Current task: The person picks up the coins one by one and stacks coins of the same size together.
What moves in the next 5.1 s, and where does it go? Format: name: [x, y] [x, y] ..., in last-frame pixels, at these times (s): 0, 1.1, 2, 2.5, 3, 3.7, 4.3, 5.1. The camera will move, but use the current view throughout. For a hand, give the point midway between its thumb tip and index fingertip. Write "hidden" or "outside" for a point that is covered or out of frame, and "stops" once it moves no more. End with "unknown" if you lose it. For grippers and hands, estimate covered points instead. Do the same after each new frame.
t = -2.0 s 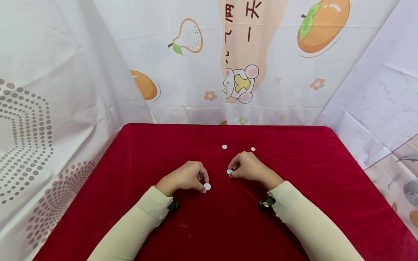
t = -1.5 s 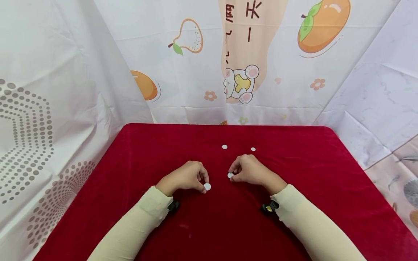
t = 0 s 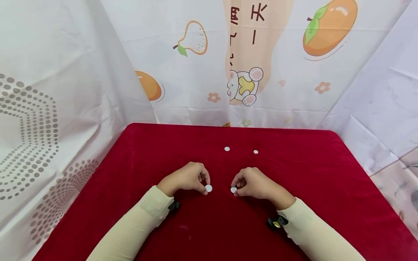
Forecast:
left hand: [206, 192] [206, 192] [206, 192] [206, 191] [206, 191] [209, 184] [217, 168] [217, 154]

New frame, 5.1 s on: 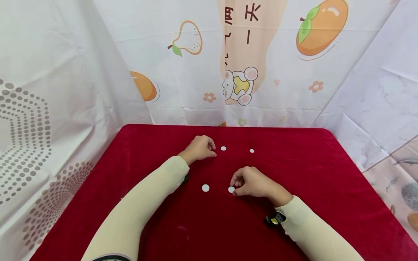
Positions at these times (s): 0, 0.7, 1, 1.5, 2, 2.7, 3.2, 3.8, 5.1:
medium silver coin: [223, 148] [223, 148] [223, 148] [223, 148] [224, 148] [224, 149] [223, 149] [225, 148] [219, 159]
left hand: [214, 154] [217, 149] [218, 148] [222, 148] [222, 149] [223, 151] [222, 150] [223, 150] [217, 162]

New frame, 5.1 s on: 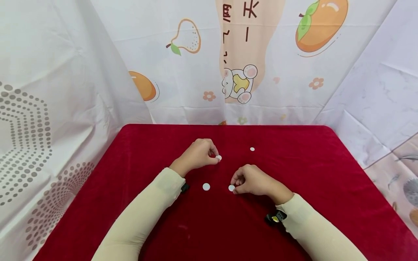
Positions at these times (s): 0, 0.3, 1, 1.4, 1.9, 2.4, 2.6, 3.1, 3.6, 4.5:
medium silver coin: [219, 157] [219, 159] [221, 166] [221, 170] [223, 176] [225, 181] [225, 181] [226, 182] [227, 185] [228, 186]
left hand: [217, 161] [218, 162] [219, 169] [220, 174] [222, 180] [223, 184] [223, 185] [224, 187] [225, 189] [225, 190]

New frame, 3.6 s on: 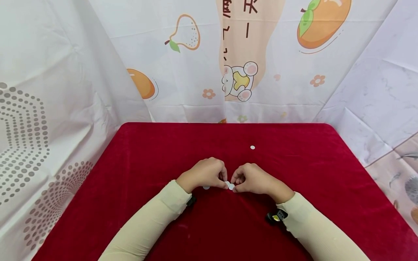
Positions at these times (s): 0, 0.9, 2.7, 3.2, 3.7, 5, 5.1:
right hand: [232, 190] [232, 190] [233, 189] [233, 189] [233, 189] [252, 169] [254, 169]

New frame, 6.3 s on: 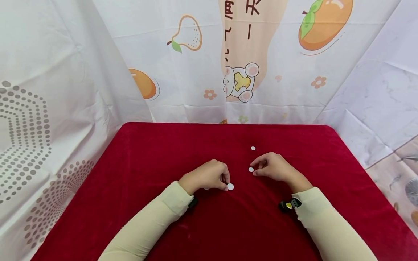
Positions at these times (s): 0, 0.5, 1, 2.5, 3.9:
small silver coin: [251, 170] [251, 170] [251, 170] [253, 170] [261, 180]
right hand: [252, 172] [252, 172] [251, 171] [253, 173] [261, 184]

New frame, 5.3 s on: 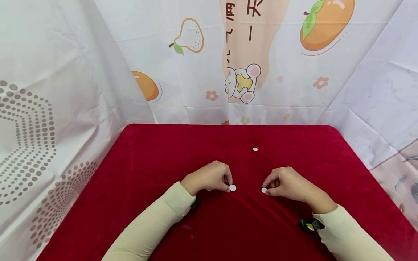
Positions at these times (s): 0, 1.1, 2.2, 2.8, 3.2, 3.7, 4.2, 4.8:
left hand: [228, 191] [228, 191] [237, 177] [247, 167] [251, 159] [255, 154] stops

